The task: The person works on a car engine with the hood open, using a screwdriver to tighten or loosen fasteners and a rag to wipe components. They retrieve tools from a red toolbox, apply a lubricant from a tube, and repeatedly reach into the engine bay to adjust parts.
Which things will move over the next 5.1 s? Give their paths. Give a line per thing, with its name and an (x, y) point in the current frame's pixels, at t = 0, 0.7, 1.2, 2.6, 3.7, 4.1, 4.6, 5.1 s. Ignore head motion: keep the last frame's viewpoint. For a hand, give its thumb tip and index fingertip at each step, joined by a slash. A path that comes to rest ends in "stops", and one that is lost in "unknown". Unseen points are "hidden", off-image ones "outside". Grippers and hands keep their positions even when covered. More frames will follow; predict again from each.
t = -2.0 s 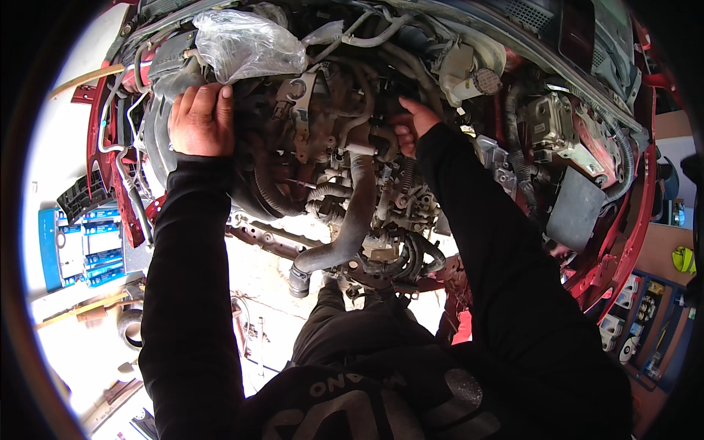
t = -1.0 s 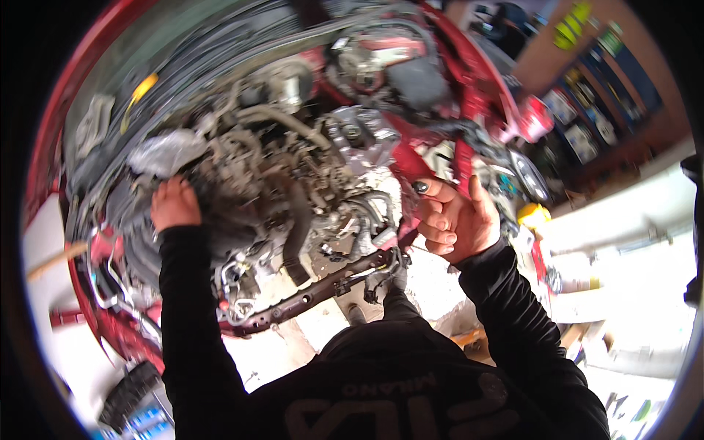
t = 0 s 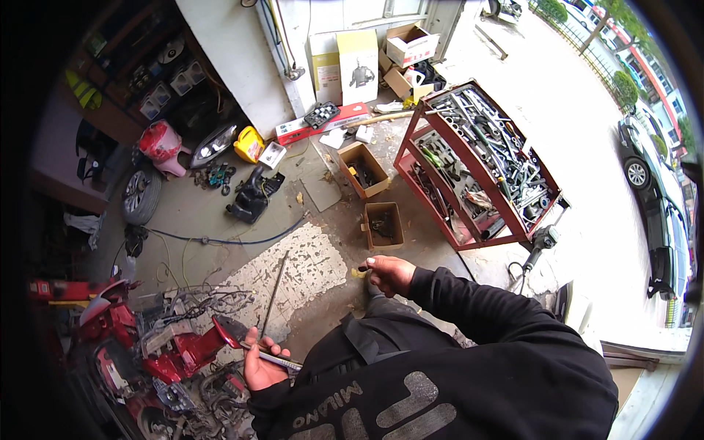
slim metal utility knife: (275, 359) (331, 212) (371, 202) (521, 185) hidden hidden hidden hidden
small dark ring clamp: (363, 267) (419, 214) (460, 272) hidden (607, 189) (578, 127) (536, 77) (539, 86)
left hand: (254, 345)/(251, 330) (331, 213)/(342, 213) (373, 207)/(376, 210) (521, 192)/(515, 188) (569, 143)/(562, 139) (533, 109)/(525, 107) (464, 76)/(456, 78) (427, 77)/(423, 80)
right hand: (368, 259)/(361, 269) (430, 215)/(417, 214) (463, 278)/(456, 271) (571, 351)/(568, 350) (605, 190)/(604, 190) (577, 130)/(575, 129) (539, 81)/(536, 79) (540, 88)/(538, 89)

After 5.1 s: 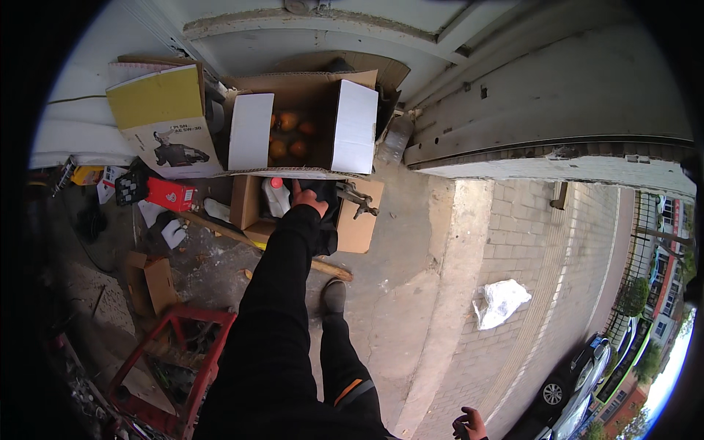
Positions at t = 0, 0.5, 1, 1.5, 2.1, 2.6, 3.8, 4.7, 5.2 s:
black cloth rag: (324, 214) (319, 200) (330, 239) (330, 343) hidden hidden outside outside outside
small dark ring clamp: (465, 410) (471, 400) (472, 385) (467, 385) (455, 385) hidden outside outside hidden
left hand: (322, 203)/(314, 200) (344, 234)/(333, 233) (343, 272)/(333, 275) (304, 301)/(293, 295) unknown
right hand: (452, 422)/(461, 407) (458, 416)/(466, 400) (460, 400)/(469, 382) unknown

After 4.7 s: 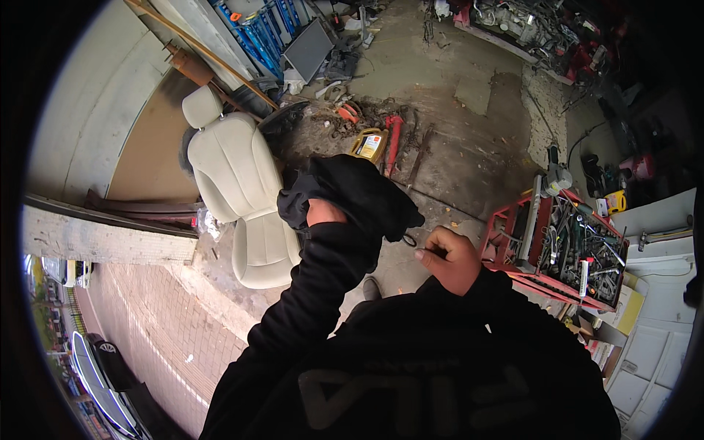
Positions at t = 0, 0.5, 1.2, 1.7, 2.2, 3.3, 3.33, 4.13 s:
black cloth rag: (354, 196) (431, 93) (474, 51) (456, 46) (458, 36) (536, 51) (539, 55) (548, 61)
left hand: (336, 185)/(342, 174) (399, 60)/(424, 63) (471, 63)/(472, 54) (441, 40)/(443, 49) (457, 48)/(458, 41) (529, 17)/(543, 31) (532, 21)/(545, 35) (532, 55)/(528, 59)
right hand: (410, 255)/(423, 254) (437, 146)/(438, 145) (484, 31)/(482, 34) (479, 28)/(481, 28) (477, 21)/(476, 18) (526, 70)/(518, 71) (529, 71)/(524, 72) (555, 48)/(555, 49)

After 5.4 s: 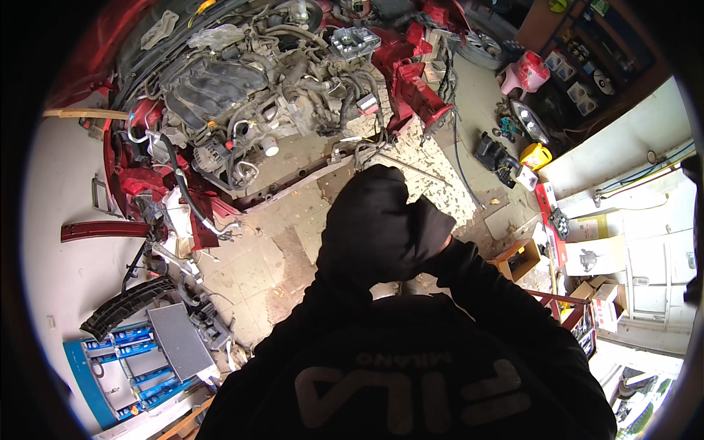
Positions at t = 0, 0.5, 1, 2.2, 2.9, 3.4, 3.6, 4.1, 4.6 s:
black cloth rag: (380, 225) (375, 228) (347, 227) (418, 5) stops
left hand: (372, 212)/(390, 200) (337, 232)/(340, 226) (315, 210)/(325, 204) (225, 50)/(224, 46) (234, 55)/(231, 49) stops
right hand: (403, 222)/(396, 197) (405, 206)/(392, 187) (343, 230)/(340, 218) (364, 10)/(362, 4) (300, 43)/(302, 38) (307, 49)/(308, 51) (301, 54)/(303, 54) (296, 52)/(298, 56) (296, 56)/(298, 61)

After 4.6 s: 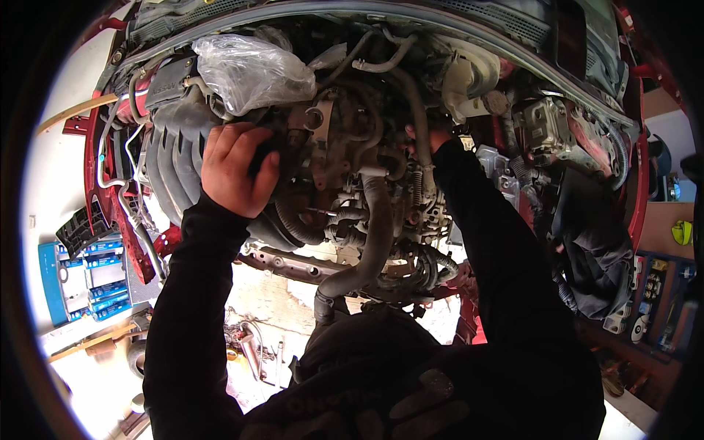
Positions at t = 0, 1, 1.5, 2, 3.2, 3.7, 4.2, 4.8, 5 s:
right hand: (404, 121)/(403, 126) (394, 134)/(395, 132) (422, 141)/(406, 121) (407, 134)/(396, 126) (388, 151)/(385, 134) (383, 147)/(379, 130) (381, 145)/(375, 127) (427, 148)/(424, 134) (467, 174)/(467, 164)

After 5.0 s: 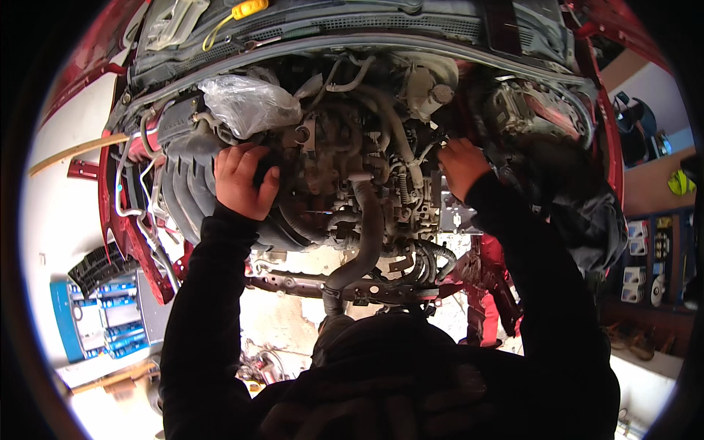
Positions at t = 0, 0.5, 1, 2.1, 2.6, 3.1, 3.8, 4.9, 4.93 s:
green-handled pliers: hidden hidden hidden outside outside (463, 347) (417, 140) (402, 138) (402, 138)
left hand: (273, 169)/(265, 148) (276, 189)/(279, 167) outside (432, 410)/(426, 405) outside (441, 373)/(446, 373) (430, 182)/(424, 169) (393, 109)/(389, 84) (395, 108)/(390, 86)
right hand: (444, 167)/(442, 158) (391, 380)/(400, 377) (359, 412)/(357, 412) outside outside (465, 395)/(475, 388) (411, 191)/(413, 162) (403, 153)/(397, 147) (402, 152)/(396, 146)

